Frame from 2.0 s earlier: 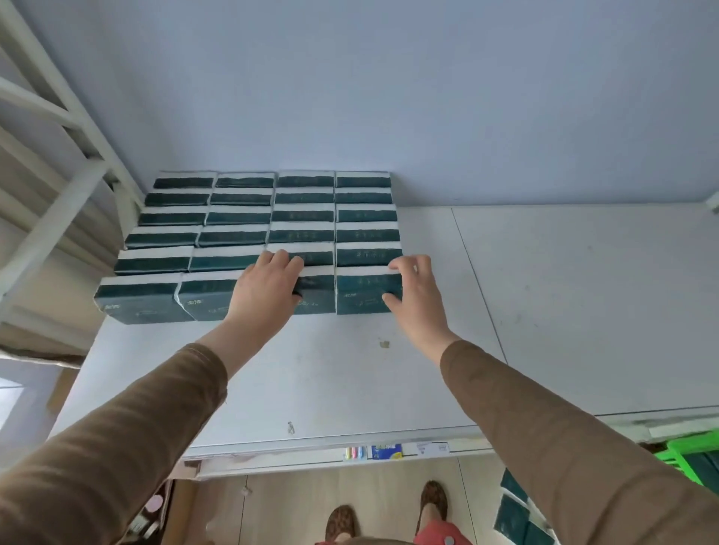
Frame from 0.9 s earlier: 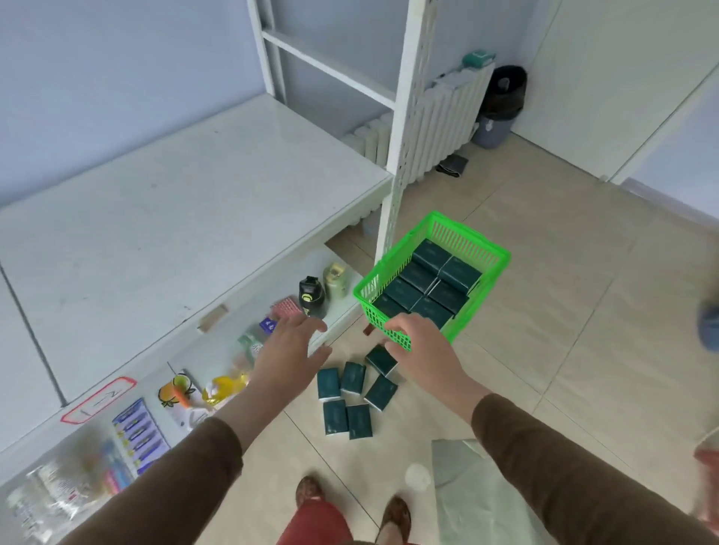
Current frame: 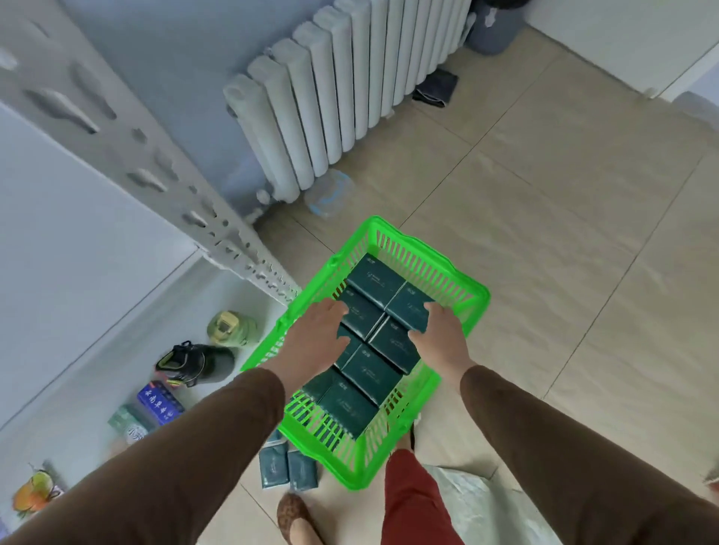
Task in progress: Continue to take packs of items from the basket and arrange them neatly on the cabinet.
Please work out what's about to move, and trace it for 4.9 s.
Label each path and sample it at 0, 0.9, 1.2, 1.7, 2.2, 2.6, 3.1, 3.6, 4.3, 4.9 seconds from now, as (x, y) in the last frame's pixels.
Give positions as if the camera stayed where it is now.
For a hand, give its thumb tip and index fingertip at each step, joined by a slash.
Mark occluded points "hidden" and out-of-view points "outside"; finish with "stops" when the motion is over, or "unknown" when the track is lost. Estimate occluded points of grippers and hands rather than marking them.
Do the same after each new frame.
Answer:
dark green tissue pack: (359, 312) (338, 321) (142, 487) outside outside outside outside outside stops
dark green tissue pack: (394, 344) (393, 308) (207, 462) hidden outside outside outside outside stops
left hand: (345, 338)/(344, 311) (337, 340)/(316, 322) outside unknown
right hand: (412, 330)/(426, 307) (402, 330)/(417, 308) (243, 496)/(248, 452) unknown

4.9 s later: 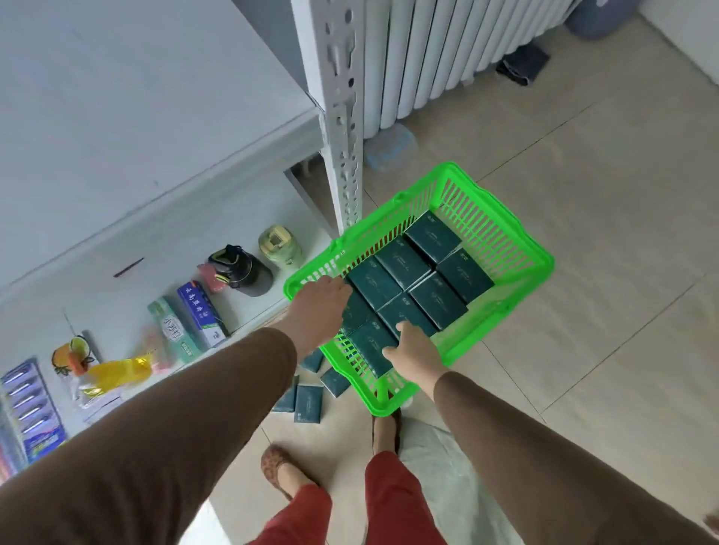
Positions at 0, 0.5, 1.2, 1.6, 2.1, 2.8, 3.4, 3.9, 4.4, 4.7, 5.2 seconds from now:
dark green tissue pack: (353, 311) (355, 318) (299, 291) outside outside outside outside outside stops
dark green tissue pack: (374, 343) (373, 338) (348, 326) outside outside outside outside outside stops
left hand: (332, 312)/(344, 291) (351, 309)/(360, 290) (294, 316)/(270, 288) outside outside outside outside outside outside (235, 411)/(242, 374) (369, 293)/(374, 273)
right hand: (389, 348)/(399, 328) (386, 349)/(388, 336) (349, 351)/(374, 317) outside outside outside outside outside (142, 456)/(156, 425) (417, 395)/(420, 369) (425, 319)/(433, 304)

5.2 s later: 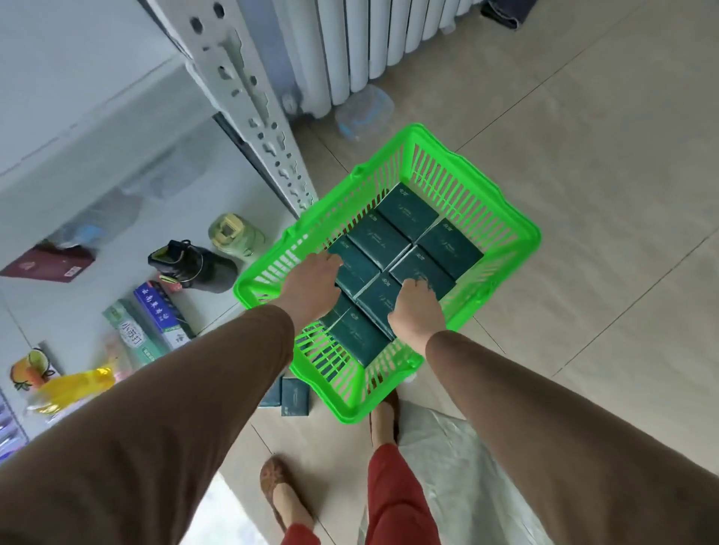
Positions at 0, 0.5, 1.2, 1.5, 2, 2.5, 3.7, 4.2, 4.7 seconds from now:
dark green tissue pack: (353, 267) (352, 283) outside hidden outside outside outside stops
dark green tissue pack: (382, 299) (376, 307) (24, 409) hidden outside outside outside stops
left hand: (332, 285)/(338, 261) (335, 274)/(347, 253) outside unknown
right hand: (397, 310)/(406, 291) (384, 325)/(398, 298) (27, 489)/(55, 386) unknown

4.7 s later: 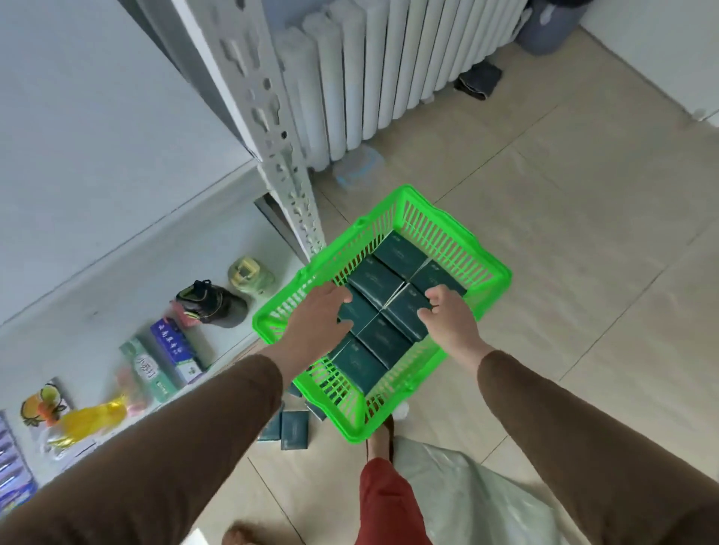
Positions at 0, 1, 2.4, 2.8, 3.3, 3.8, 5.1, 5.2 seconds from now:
dark green tissue pack: (374, 281) (326, 311) outside outside outside stops
dark green tissue pack: (408, 311) (376, 310) outside outside outside stops
left hand: (349, 322)/(348, 301) (323, 333)/(305, 305) outside outside outside outside (384, 255)/(402, 233) (383, 256)/(405, 233)
right hand: (422, 312)/(427, 297) (385, 330)/(398, 303) outside outside outside outside (447, 290)/(449, 274) (444, 289)/(446, 271)

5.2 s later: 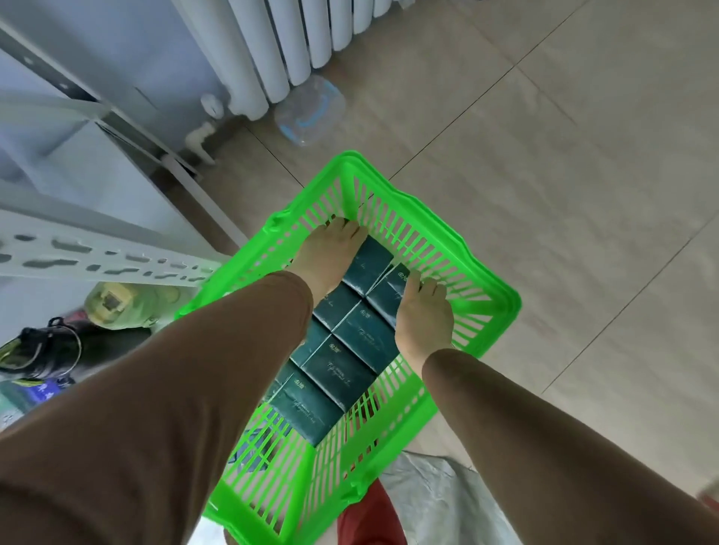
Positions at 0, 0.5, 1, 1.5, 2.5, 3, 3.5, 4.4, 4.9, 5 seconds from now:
dark green tissue pack: (365, 263) (283, 314) hidden hidden hidden hidden hidden hidden hidden hidden
dark green tissue pack: (392, 292) (346, 335) hidden hidden hidden hidden hidden hidden hidden hidden
dark green tissue pack: (306, 407) (306, 407) (306, 407) (306, 407) (306, 407) (306, 407) (306, 407) (306, 407) (290, 405) (296, 408)
left hand: (329, 258)/(360, 221) (270, 348)/(243, 313) unknown
right hand: (417, 306)/(420, 277) (348, 359)/(373, 323) unknown

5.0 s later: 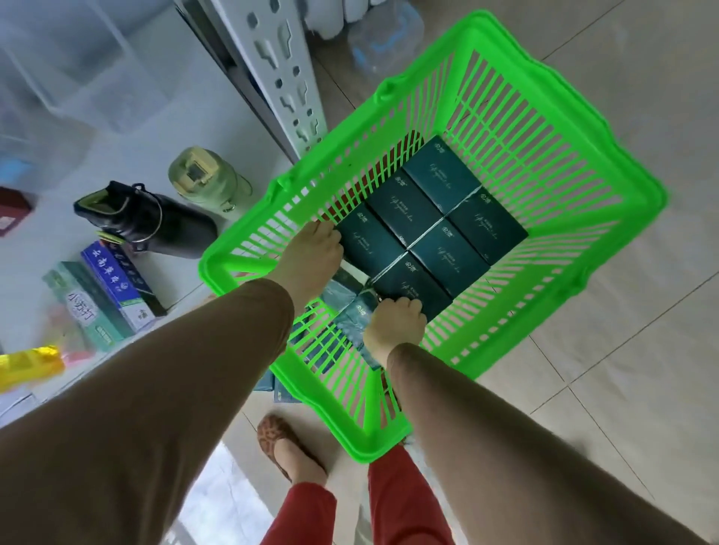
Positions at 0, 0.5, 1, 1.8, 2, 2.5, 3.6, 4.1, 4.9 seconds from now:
dark green tissue pack: (344, 285) (43, 319) hidden hidden hidden hidden hidden hidden hidden
dark green tissue pack: (362, 323) (249, 360) hidden hidden hidden hidden hidden hidden hidden
dark green tissue pack: (368, 240) (368, 240) (368, 240) (368, 240) (368, 240) (368, 240) (368, 240) (368, 240) (362, 260)
left hand: (321, 258)/(329, 250) (47, 373)/outside unknown
right hand: (380, 321)/(388, 309) (256, 385)/(329, 312) unknown

